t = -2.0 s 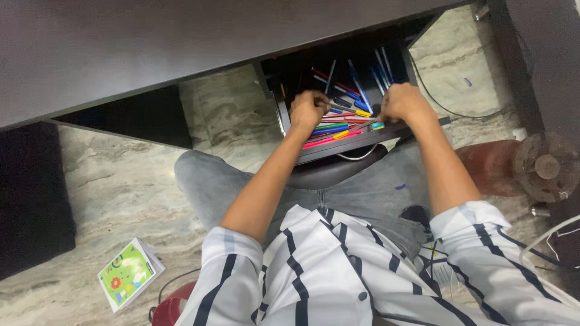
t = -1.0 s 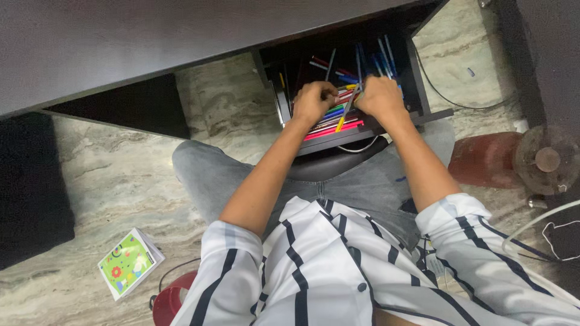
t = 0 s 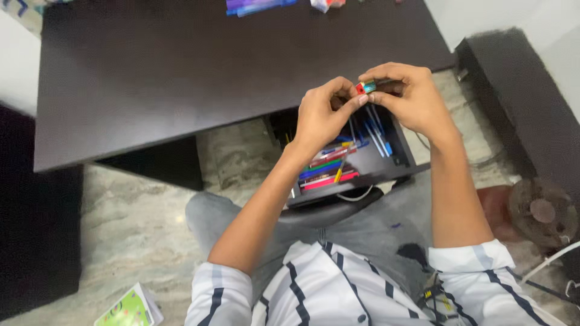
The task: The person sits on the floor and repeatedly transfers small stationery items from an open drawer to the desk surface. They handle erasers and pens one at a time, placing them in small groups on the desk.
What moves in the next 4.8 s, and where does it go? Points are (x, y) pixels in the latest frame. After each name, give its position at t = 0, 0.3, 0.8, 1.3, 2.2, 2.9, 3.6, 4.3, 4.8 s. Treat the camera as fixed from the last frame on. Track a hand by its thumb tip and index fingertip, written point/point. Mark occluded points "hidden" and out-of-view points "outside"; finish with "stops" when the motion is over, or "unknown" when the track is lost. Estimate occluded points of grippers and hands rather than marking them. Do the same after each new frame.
multicolored eraser: (366, 87) (394, 20) outside outside hidden hidden hidden hidden hidden
left hand: (364, 97)/(354, 97) (366, 53)/(357, 51) (361, 24)/(362, 22) (361, 15)/(362, 13) (335, 107)/(334, 103) (323, 151)/(322, 143) (323, 144)/(315, 136) (316, 145)/(313, 127) (325, 131)/(324, 129)
right hand: (368, 97)/(363, 78) (390, 35)/(392, 15) (382, 11)/outside outside (339, 86)/(345, 87) (358, 131)/(354, 125) (345, 137)/(341, 124) (347, 134)/(338, 130) (346, 133)/(346, 126)

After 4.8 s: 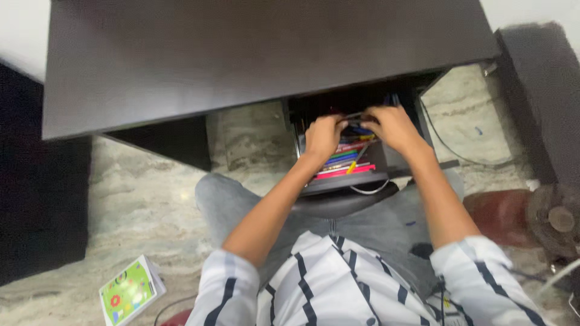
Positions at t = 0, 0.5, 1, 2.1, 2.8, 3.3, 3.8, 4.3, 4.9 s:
black pen: (354, 116) (339, 77) (285, 22) outside outside stops
left hand: (344, 122)/(343, 119) (314, 85)/(311, 72) (257, 21)/(249, 9) outside outside (259, 1)/outside (267, 31)/(264, 20) (323, 97)/(324, 95) (340, 138)/(337, 130)
right hand: (366, 125)/(366, 118) (371, 90)/(367, 71) (310, 21)/(316, 17) outside (282, 7)/outside (277, 9)/outside (271, 30)/(278, 28) (325, 92)/(329, 97) (374, 131)/(378, 115)

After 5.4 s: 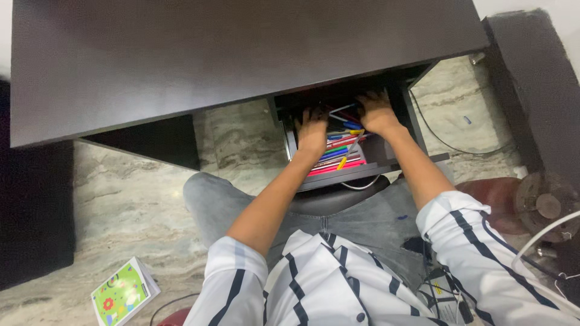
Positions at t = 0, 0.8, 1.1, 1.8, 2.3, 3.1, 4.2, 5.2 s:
white pen with blue cap: (343, 109) (347, 118) (359, 110) (293, 19) outside outside hidden hidden
left hand: (323, 126)/(326, 110) (325, 125)/(330, 117) (336, 117)/(335, 115) (262, 27)/(259, 22) outside outside (348, 88)/(349, 80) (336, 123)/(346, 107)
right hand: (360, 111)/(358, 95) (360, 118)/(357, 112) (373, 110)/(375, 102) (321, 19)/(322, 9) outside outside (356, 71)/(356, 65) (365, 128)/(368, 123)

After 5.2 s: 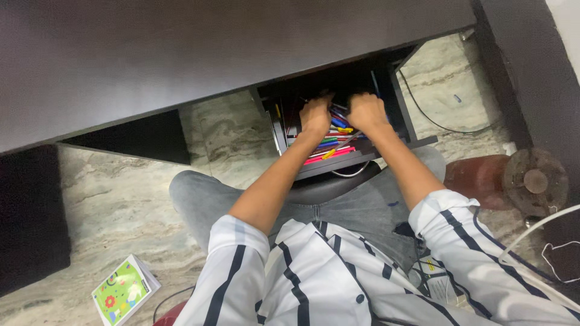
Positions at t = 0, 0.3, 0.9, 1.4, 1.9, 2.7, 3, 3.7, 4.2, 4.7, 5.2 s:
clear pen with dark tip: (339, 107) (337, 97) (332, 66) outside outside outside outside outside hidden hidden hidden
white and teal pen: hidden hidden hidden hidden hidden hidden hidden hidden hidden (379, 79) (355, 80)
left hand: (324, 109)/(333, 92) (326, 98)/(324, 86) (319, 78)/(316, 59) outside outside outside outside (316, 26)/(312, 21) (351, 106)/(348, 102) (316, 112)/(311, 101) (307, 111)/(300, 93)
right hand: (353, 113)/(356, 107) (357, 103)/(355, 101) (357, 68)/(354, 57) outside outside outside outside (317, 17)/(309, 5) (357, 98)/(354, 93) (383, 101)/(377, 93) (355, 103)/(354, 90)

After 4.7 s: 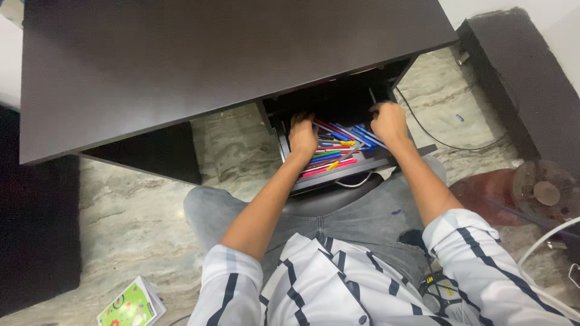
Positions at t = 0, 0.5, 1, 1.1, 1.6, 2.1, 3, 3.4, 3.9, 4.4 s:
white and teal pen: (372, 96) (351, 98) hidden hidden hidden (306, 112) (337, 113) (334, 77) (265, 16) outside
left hand: (316, 128)/(310, 119) (307, 128)/(300, 111) (304, 132)/(290, 113) (303, 132)/(289, 114) (307, 131)/(303, 112) (305, 132)/(291, 112) (312, 117)/(312, 113) (300, 92)/(301, 83) (235, 30)/(234, 23) outside
right hand: (377, 116)/(371, 109) (352, 120)/(351, 108) (318, 97)/(327, 80) (310, 106)/(325, 95) (325, 111)/(323, 100) (318, 113)/(317, 101) (362, 109)/(361, 107) (370, 79)/(369, 64) (299, 14)/(299, 5) outside

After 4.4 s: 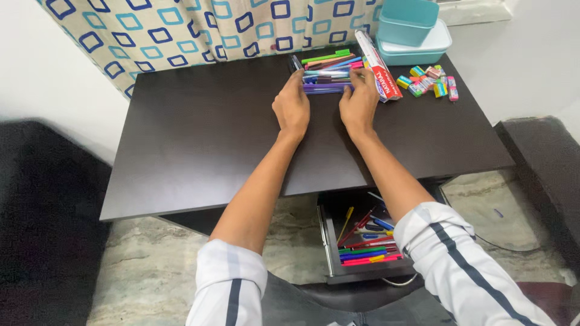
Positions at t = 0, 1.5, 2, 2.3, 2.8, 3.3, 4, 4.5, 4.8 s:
gray pen with yellow cap: (387, 245) (387, 245) (387, 245) (387, 245) (387, 245) (386, 242) (385, 238) (398, 233) (422, 222)
left hand: (299, 83)/(301, 69) (344, 165)/(345, 152) (386, 209)/(386, 198) (366, 217)/(367, 209) (365, 219)/(370, 215) (373, 225)/(372, 219) (365, 225)/(368, 221) (373, 226)/(376, 220) (385, 214)/(385, 203)
right hand: (347, 86)/(351, 70) (351, 164)/(353, 160) (400, 210)/(401, 206) (412, 219)/(405, 214) (400, 224)/(398, 218) (392, 223)/(393, 216) (396, 234)/(392, 223) (410, 221)/(409, 214) (435, 202)/(429, 193)

